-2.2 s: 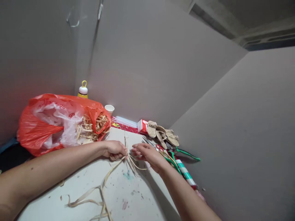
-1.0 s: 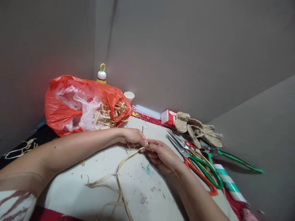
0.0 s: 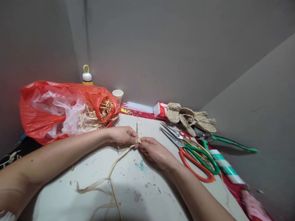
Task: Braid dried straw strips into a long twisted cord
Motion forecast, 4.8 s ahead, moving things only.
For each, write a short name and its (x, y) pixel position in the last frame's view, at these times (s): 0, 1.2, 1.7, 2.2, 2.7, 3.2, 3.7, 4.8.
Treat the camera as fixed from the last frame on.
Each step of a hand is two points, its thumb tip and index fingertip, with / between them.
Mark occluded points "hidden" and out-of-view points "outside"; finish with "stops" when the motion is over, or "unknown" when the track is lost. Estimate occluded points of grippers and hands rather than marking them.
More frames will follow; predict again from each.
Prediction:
braided straw cord: (138, 139) (135, 139) (146, 157) (136, 141) (135, 139) stops
thin dried straw strip: (94, 184) (94, 184) (94, 184) (100, 185) (96, 147) (98, 144) (104, 145) hidden
left hand: (143, 144)/(136, 148) (132, 162)/(135, 168) (139, 153)/(132, 158) (113, 178)/(109, 184) (118, 143)/(118, 144) (123, 139)/(120, 141) (128, 142)/(124, 142) unknown

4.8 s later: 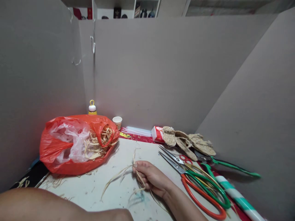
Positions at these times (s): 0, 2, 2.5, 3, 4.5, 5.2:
wide dried straw strip: hidden hidden (126, 195) (119, 184) (135, 201) (139, 204)
right hand: (132, 166)/(137, 171) (133, 165)/(136, 171) (133, 164)/(136, 170) (133, 165)/(135, 171) (132, 165)/(138, 173) (129, 169)/(137, 177)

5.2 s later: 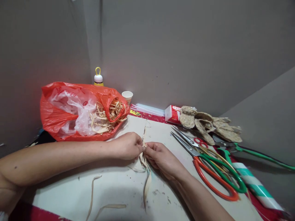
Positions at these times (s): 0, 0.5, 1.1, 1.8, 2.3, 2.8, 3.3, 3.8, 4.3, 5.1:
wide dried straw strip: (148, 179) (159, 180) (164, 179) (163, 179) (156, 182) (144, 181) (145, 190) (154, 182) (150, 181) (154, 190)
left hand: (140, 148)/(142, 153) (145, 147)/(145, 151) (149, 146)/(146, 151) (148, 146)/(146, 150) (145, 145)/(143, 150) (144, 146)/(142, 152) (146, 146)/(139, 147) (148, 146)/(145, 150) (147, 147)/(145, 150) (148, 145)/(143, 149)
right hand: (139, 147)/(147, 154) (144, 148)/(145, 153) (144, 146)/(146, 152) (144, 146)/(146, 153) (147, 148)/(153, 157) (145, 151)/(143, 158) unknown

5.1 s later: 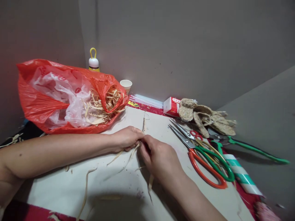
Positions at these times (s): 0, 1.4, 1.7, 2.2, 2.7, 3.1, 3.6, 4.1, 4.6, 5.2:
braided straw cord: (143, 131) (146, 134) (147, 133) (143, 136) (143, 133) (143, 135) stops
wide dried straw strip: (151, 182) (168, 168) (168, 169) hidden hidden hidden hidden hidden hidden hidden
left hand: (146, 138)/(141, 141) (152, 138)/(146, 143) (149, 138)/(143, 142) (142, 141)/(142, 147) (143, 148)/(146, 144) (141, 137)/(139, 128) (146, 144)/(139, 147) (140, 141)/(140, 147) (144, 142)/(142, 146) (143, 142)/(142, 148)
right hand: (143, 144)/(140, 145) (147, 137)/(150, 144) (147, 136)/(154, 143) (143, 140)/(145, 146) (142, 138)/(149, 146) (142, 138)/(146, 144) (143, 141)/(150, 148) (141, 143)/(144, 149) (143, 143)/(144, 150) (149, 145)/(152, 155)

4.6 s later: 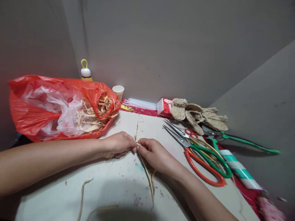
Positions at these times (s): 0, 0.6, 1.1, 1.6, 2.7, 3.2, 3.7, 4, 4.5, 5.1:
left hand: (138, 146)/(136, 150) (137, 146)/(137, 152) (138, 145)/(131, 147) (138, 144)/(134, 148) (132, 148)/(131, 155) (132, 156)/(137, 155) (131, 140)/(133, 140) (137, 147)/(139, 155) (136, 146)/(135, 153) (136, 147)/(133, 152)
right hand: (137, 147)/(138, 154) (142, 148)/(146, 158) (136, 155)/(136, 165) (140, 138)/(146, 151) (135, 145)/(137, 152) (130, 142)/(140, 153) (133, 142)/(135, 151) (135, 144)/(138, 153) (137, 149)/(139, 157) (141, 150)/(147, 160)

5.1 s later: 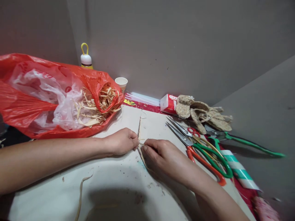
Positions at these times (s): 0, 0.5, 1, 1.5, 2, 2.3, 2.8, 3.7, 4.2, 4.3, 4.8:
braided straw cord: (139, 140) (140, 137) (139, 137) (139, 136) (139, 138) (138, 139) (136, 136) (137, 130) (136, 140) stops
left hand: (139, 144)/(135, 149) (144, 144)/(139, 150) (145, 141)/(140, 148) (144, 143)/(137, 148) (139, 143)/(135, 150) (136, 144)/(136, 150) (131, 151)/(129, 153) (129, 162)/(129, 162) (133, 143)/(129, 149) (132, 144)/(127, 151) (108, 123)/(106, 131)
right hand: (144, 147)/(150, 159) (137, 155)/(137, 164) (147, 148)/(156, 164) (138, 139)/(142, 153) (137, 142)/(148, 152) (138, 145)/(146, 153) (136, 140)/(147, 151) (136, 141)/(137, 149) (137, 144)/(138, 151) (137, 144)/(138, 152) (136, 146)/(138, 154)

